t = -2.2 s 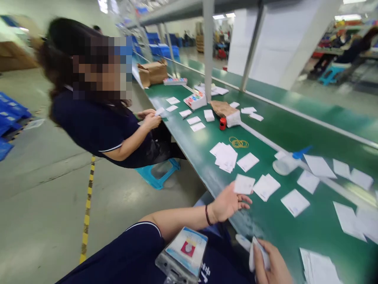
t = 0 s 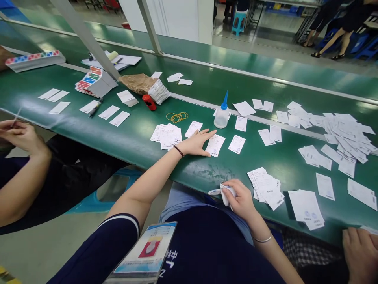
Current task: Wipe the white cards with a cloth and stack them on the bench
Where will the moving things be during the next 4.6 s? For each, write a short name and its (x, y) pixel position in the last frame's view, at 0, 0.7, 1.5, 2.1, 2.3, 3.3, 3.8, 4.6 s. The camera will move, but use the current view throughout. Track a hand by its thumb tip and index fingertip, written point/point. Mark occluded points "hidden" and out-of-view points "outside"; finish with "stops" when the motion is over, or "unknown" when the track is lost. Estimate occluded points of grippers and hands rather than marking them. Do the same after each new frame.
white wiping cloth: (225, 193) (225, 193) (224, 194) (233, 180) (226, 173) (230, 197) stops
white printed card: (215, 144) (215, 146) (203, 135) (213, 158) (221, 165) (170, 139) hidden hidden
left hand: (211, 157)/(218, 134) (211, 158)/(218, 136) (192, 133)/(208, 132) (201, 157)/(219, 154) (212, 171)/(223, 161) (176, 153)/(169, 124) (206, 160)/(208, 134) (214, 157)/(215, 134)
right hand: (226, 189)/(222, 186) (225, 189)/(221, 187) (225, 190)/(222, 187) (234, 174)/(232, 170) (226, 169)/(223, 166) (229, 191)/(227, 188) stops

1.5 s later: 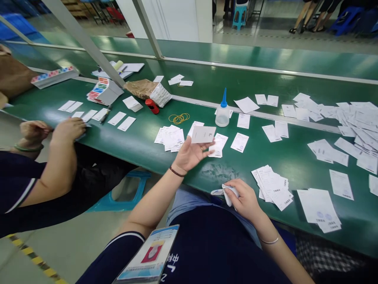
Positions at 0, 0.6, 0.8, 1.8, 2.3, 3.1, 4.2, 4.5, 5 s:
white wiping cloth: (228, 194) (235, 179) (228, 172) (233, 197) stops
white printed card: (204, 135) (215, 157) (223, 164) (173, 140) hidden hidden hidden hidden hidden
white printed card: hidden hidden hidden (214, 148) (214, 148) (215, 142) (184, 127) (176, 137) hidden
white printed card: hidden hidden hidden hidden hidden hidden (198, 149) (198, 149) (210, 146)
left hand: (191, 133)/(209, 131) (202, 157)/(221, 153) (213, 171)/(225, 160) (179, 153)/(171, 126) (208, 160)/(210, 133) (217, 156)/(217, 133) (177, 132)/(185, 119) (183, 147)/(176, 125) (214, 157)/(213, 133)
right hand: (228, 189)/(225, 187) (236, 173)/(235, 169) (227, 168)/(225, 165) (233, 191)/(231, 188) stops

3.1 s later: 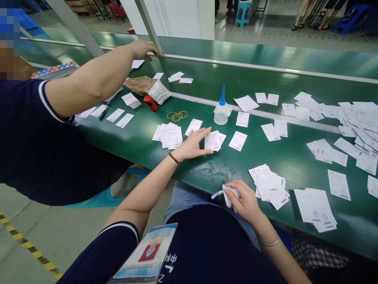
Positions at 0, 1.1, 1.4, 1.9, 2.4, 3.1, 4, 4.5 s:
white printed card: (212, 140) (180, 124) (173, 135) hidden hidden hidden hidden hidden
white printed card: hidden (195, 147) (195, 147) (207, 144) (186, 133) (168, 134) hidden hidden
white printed card: hidden hidden hidden hidden hidden (198, 147) (197, 147) (217, 143)
left hand: (213, 154)/(214, 131) (173, 129)/(182, 117) (180, 145)/(173, 123) (211, 156)/(211, 131) (172, 128)/(194, 125) (175, 142)/(165, 119) (197, 156)/(206, 133) (215, 154)/(220, 130)

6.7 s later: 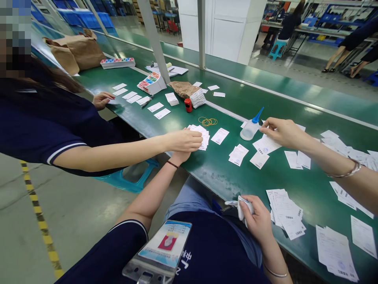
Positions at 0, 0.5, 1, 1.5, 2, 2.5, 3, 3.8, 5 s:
white wiping cloth: (243, 207) (243, 208) (244, 208) (246, 213) (244, 207) (245, 210) (247, 206) (239, 198) (235, 198)
white printed card: (238, 155) (238, 155) (240, 155) (233, 145) (231, 157) (225, 163) (229, 169) (237, 190) (243, 183)
left hand: (196, 143)/(195, 135) (218, 181)/(222, 175) (232, 164)/(243, 147) (221, 138)/(236, 140) (219, 153)/(239, 157) (223, 170)/(228, 161) (222, 168)/(234, 169) (231, 174)/(246, 182) (229, 174)/(240, 172)
right hand: (243, 203)/(241, 199) (243, 202)/(240, 199) (245, 203)/(241, 200) (243, 203)/(240, 200) (244, 203)/(241, 200) (246, 202)/(243, 199) (246, 199)/(244, 196) (240, 193)/(236, 190) (236, 190)/(233, 189)

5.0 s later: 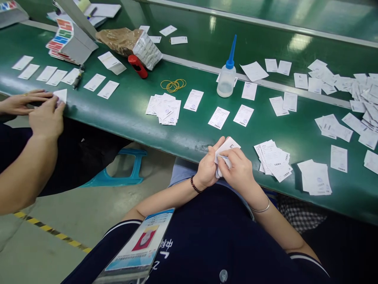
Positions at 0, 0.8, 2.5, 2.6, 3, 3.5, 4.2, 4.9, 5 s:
white wiping cloth: (221, 165) (224, 161) hidden hidden (232, 172) (232, 171) (230, 170) (233, 159) (233, 160)
white printed card: (227, 148) (225, 146) (163, 21) (166, 26) stops
white printed card: (219, 118) (219, 118) (219, 118) (219, 118) (219, 118) (220, 113) (211, 124) (225, 148) (226, 151)
left hand: (211, 143)/(223, 137) (210, 142)/(222, 136) (172, 38)/(161, 18) (165, 34)/(159, 17) (211, 119)/(220, 103) (216, 126)/(226, 101) (198, 120)/(218, 115) (222, 162)/(235, 138) (215, 145)/(237, 143)

